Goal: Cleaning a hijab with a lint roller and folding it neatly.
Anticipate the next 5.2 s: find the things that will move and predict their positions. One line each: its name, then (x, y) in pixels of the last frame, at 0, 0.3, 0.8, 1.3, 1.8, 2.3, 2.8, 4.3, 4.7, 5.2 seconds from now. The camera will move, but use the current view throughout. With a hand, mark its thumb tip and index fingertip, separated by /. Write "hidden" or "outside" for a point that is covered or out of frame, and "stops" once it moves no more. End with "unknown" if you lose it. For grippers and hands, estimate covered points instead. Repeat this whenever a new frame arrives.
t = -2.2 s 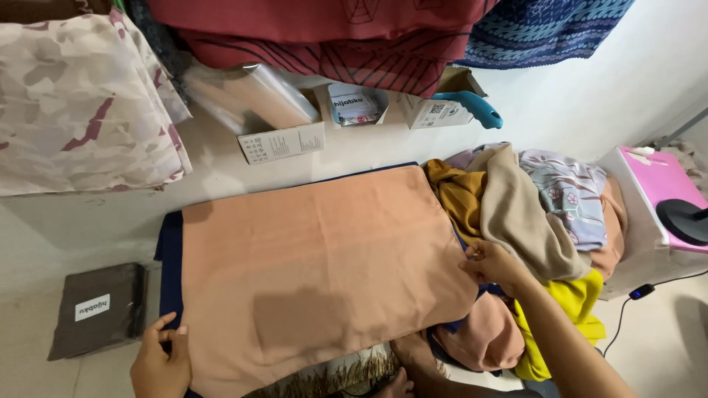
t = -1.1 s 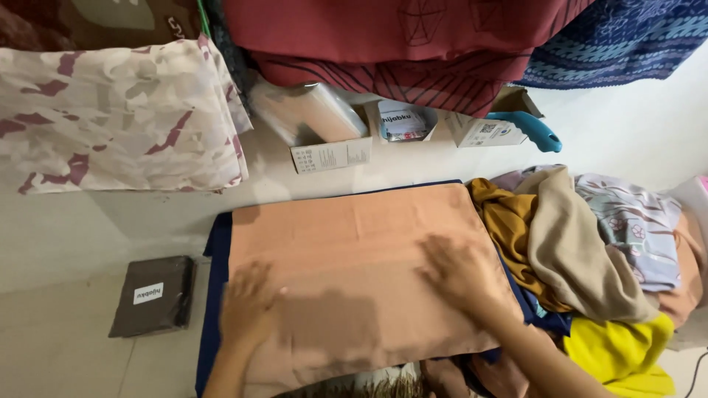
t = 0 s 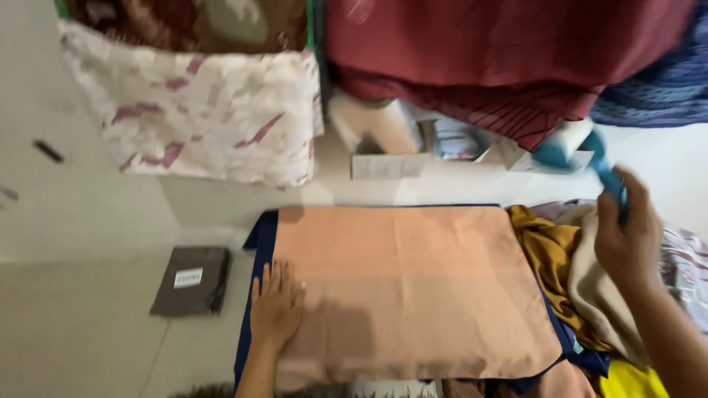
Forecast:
blue-handled lint roller: (590, 160) (409, 277) (362, 288) (534, 275) (386, 244) (361, 247) (472, 241) (428, 235) (492, 233) (511, 231)
left hand: (301, 287)/(285, 263) (298, 287)/(287, 261) (297, 288)/(289, 264) (297, 289)/(290, 266) (308, 248)/(300, 230) (304, 257)/(296, 234) stops
right hand: (606, 196)/(619, 171) (439, 285)/(419, 270) (388, 281)/(374, 281) (566, 279)/(542, 265) (389, 234)/(416, 234) (374, 232)/(379, 230) (489, 224)/(500, 238) (437, 213)/(456, 226) (501, 215)/(520, 227) (529, 207)/(545, 223)

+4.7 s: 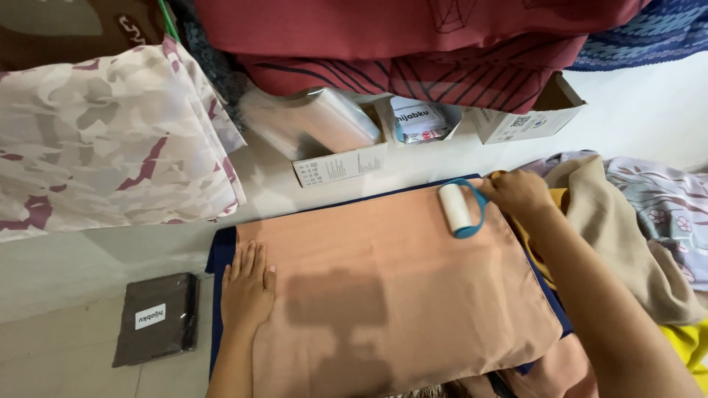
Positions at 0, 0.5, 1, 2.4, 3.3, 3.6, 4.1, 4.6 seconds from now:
peach hijab: (387, 293) (385, 292) (393, 295) (379, 298) (371, 291) stops
blue-handled lint roller: (470, 205) (491, 201) (322, 274) (487, 239) (381, 308) (476, 289) (553, 286) (320, 362)
left hand: (271, 270)/(260, 246) (270, 269)/(258, 246) (270, 265)/(261, 245) (252, 270)/(240, 246) (271, 328)/(255, 297) stops
right hand: (478, 185)/(500, 194) (507, 174)/(526, 188) (323, 247)/(346, 254) (503, 224)/(525, 231) (397, 291)/(400, 289) (499, 276)/(507, 283) (576, 268)/(587, 280) (333, 346)/(356, 352)

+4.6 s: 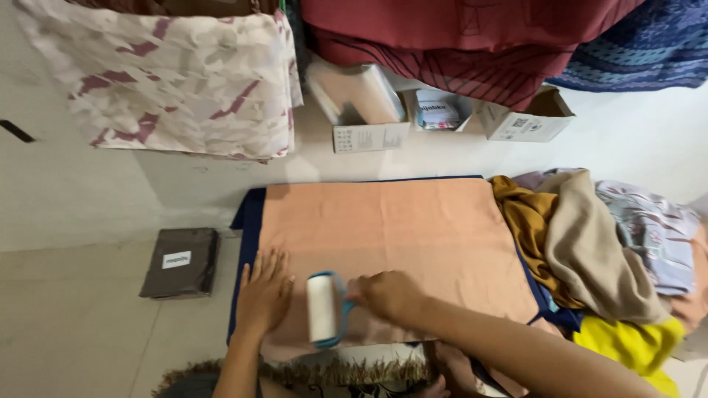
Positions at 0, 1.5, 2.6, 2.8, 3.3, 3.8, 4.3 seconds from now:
peach hijab: (387, 260) (383, 263) (373, 260) (373, 261) (375, 258) (383, 262) (381, 265)
blue-handled lint roller: (335, 307) (601, 179) (561, 120) stops
left hand: (291, 279)/(283, 252) (289, 278)/(280, 254) (251, 277)/(240, 267) (249, 274)/(236, 276) (248, 274)/(237, 271) (258, 256)/(241, 248) (264, 250)/(254, 248)
right hand: (348, 294)/(366, 304) (623, 183)/(595, 212) (540, 240)/(541, 238) (508, 265)/(512, 261) (505, 269)/(516, 276) (515, 248)/(515, 256) (511, 239)/(514, 247)

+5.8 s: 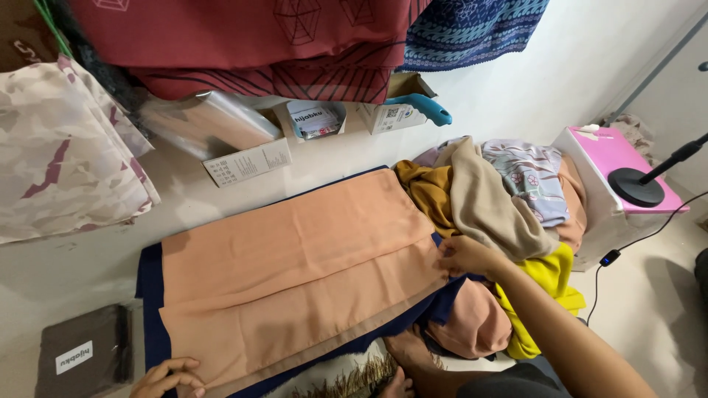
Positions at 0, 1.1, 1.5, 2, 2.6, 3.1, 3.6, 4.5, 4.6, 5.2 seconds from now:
peach hijab: (304, 279) (305, 279) (308, 275) (315, 267) (309, 263) (308, 261) (314, 267) (309, 270) stops
blue-handled lint roller: (418, 104) (418, 104) (418, 104) (418, 68) (267, 340) (317, 299) (421, 262) (440, 85) (428, 81) (419, 91)
left hand: (202, 395)/(198, 394) outside (199, 344)/(194, 332) (222, 351)/(206, 321) (210, 338)/(202, 317) (212, 337)/(203, 310) (218, 343)/(209, 314) (217, 346)/(206, 317) (217, 345)/(205, 314) (203, 350)/(197, 337)
right hand: (436, 265)/(445, 265) (451, 273)/(464, 270) (441, 86)/(454, 84) (431, 88)/(441, 64) (282, 333)/(281, 309) (323, 279)/(351, 271) (433, 239)/(456, 246) (475, 80)/(460, 121) (455, 75)/(441, 114) (463, 130)/(445, 134)

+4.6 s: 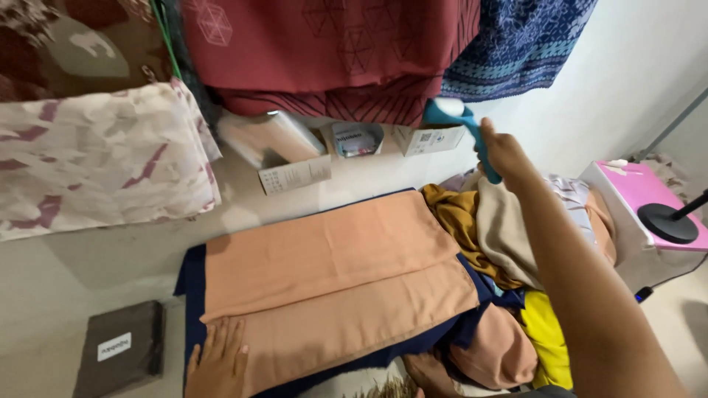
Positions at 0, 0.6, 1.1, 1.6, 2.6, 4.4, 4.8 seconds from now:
peach hijab: (337, 287) (335, 289) (330, 291) (332, 283) (343, 287) (348, 276) (345, 289)
left hand: (246, 351)/(238, 320) (235, 353)/(232, 340) (214, 394)/(229, 387) (220, 385)/(217, 384) (216, 335)/(213, 328) unknown
right hand: (489, 118)/(475, 151) (495, 167)/(478, 169) (475, 322)/(455, 297) (465, 295)/(463, 295) (459, 266)/(458, 264) (487, 277)/(489, 277) (471, 238)/(471, 240)

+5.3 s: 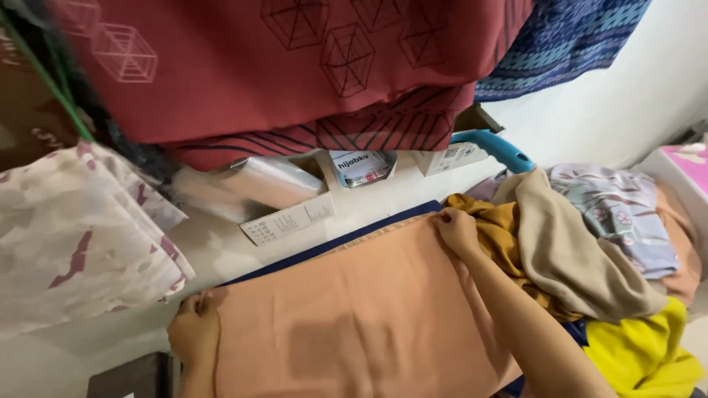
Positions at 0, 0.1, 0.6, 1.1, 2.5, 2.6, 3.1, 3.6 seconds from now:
peach hijab: (354, 321) (354, 320) (360, 327) (360, 329) outside outside outside (351, 331)
left hand: (209, 297)/(204, 304) (211, 299)/(209, 305) (226, 313)/(215, 312) (217, 311)/(212, 307) outside unknown
right hand: (436, 220)/(437, 222) (437, 221)/(437, 221) (434, 213)/(438, 210) (440, 218)/(440, 216) outside outside outside (463, 201)/(463, 197)

